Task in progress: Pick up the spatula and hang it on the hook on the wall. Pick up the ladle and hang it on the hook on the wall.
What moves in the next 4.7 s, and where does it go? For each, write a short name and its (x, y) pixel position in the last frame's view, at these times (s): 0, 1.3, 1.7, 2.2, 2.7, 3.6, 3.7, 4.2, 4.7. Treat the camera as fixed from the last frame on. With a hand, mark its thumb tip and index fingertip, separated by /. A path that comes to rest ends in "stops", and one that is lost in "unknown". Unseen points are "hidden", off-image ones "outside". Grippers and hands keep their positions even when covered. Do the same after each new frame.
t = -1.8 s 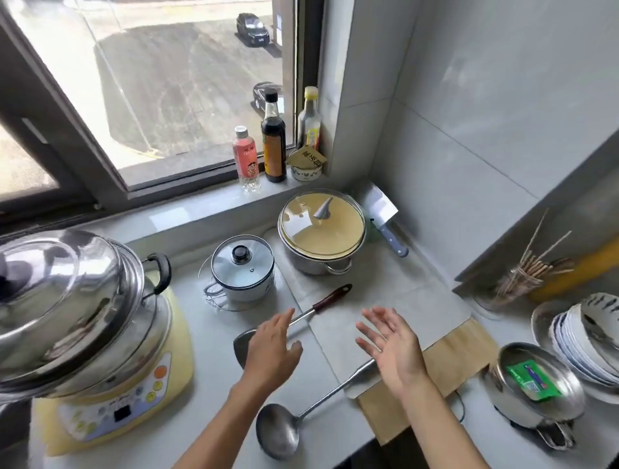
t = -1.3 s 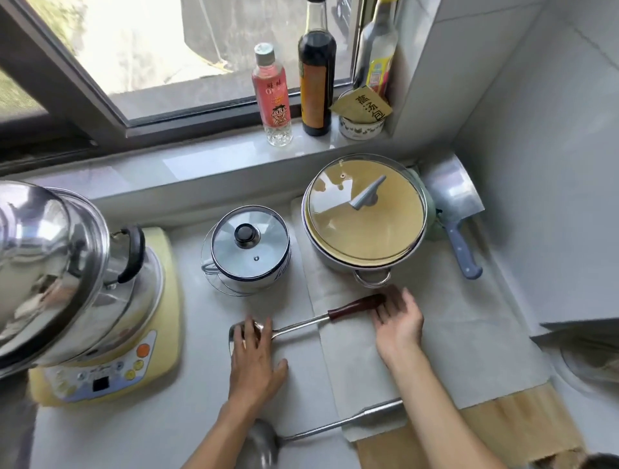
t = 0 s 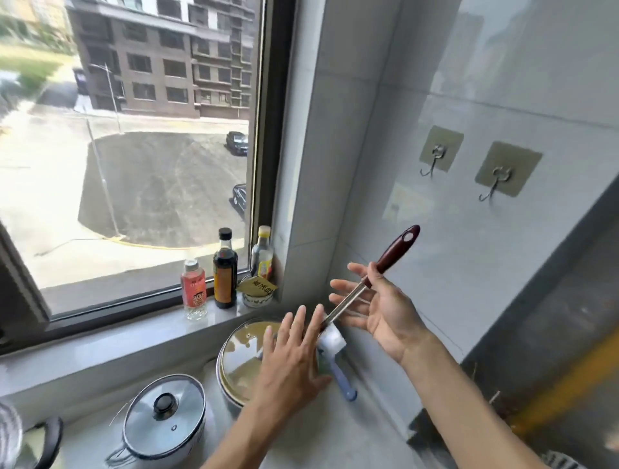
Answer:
metal spatula with dark red handle: (350, 298) (380, 244) (386, 245) (389, 238) stops
left hand: (333, 374)/(315, 306) (391, 295)/(366, 245) (397, 291)/(374, 253) (383, 298)/(357, 261) (358, 326)/(338, 289) outside outside outside outside
right hand: (370, 265)/(349, 269) (397, 203)/(382, 214) (398, 243)/(395, 235) (391, 278)/(384, 252) (388, 292)/(381, 266) outside outside outside outside

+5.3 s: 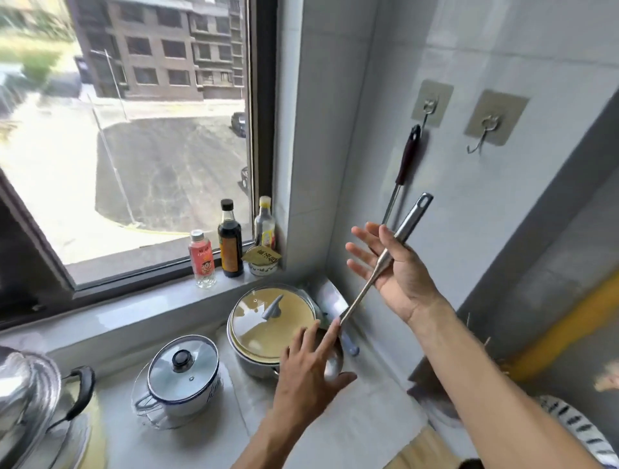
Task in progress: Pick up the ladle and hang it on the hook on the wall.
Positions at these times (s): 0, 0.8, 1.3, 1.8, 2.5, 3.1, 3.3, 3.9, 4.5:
stainless steel ladle: (368, 287) (421, 227) (421, 227) (423, 222) (438, 215) (441, 220) stops
left hand: (358, 376)/(341, 316) (409, 316)/(388, 260) (411, 313)/(391, 259) (411, 309)/(393, 256) (424, 314)/(405, 267) (433, 312)/(411, 259) (429, 307)/(408, 259) (396, 259)/(387, 217) (394, 255)/(381, 216)
right hand: (381, 225)/(369, 226) (432, 172)/(420, 180) (432, 176)/(418, 184) (433, 174)/(420, 183) (414, 256)/(408, 241) (418, 268)/(410, 245) (420, 270)/(414, 244) (413, 280)/(411, 247) (413, 281)/(410, 254)

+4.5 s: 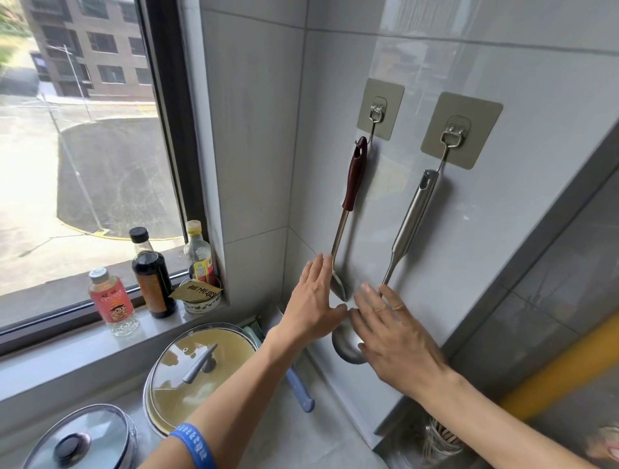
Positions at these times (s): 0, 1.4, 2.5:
left hand: (343, 303)/(327, 252) (283, 354)/(283, 281) (336, 306)/(337, 253)
right hand: (365, 339)/(362, 302) (375, 311)/(370, 274) (385, 332)/(374, 298)

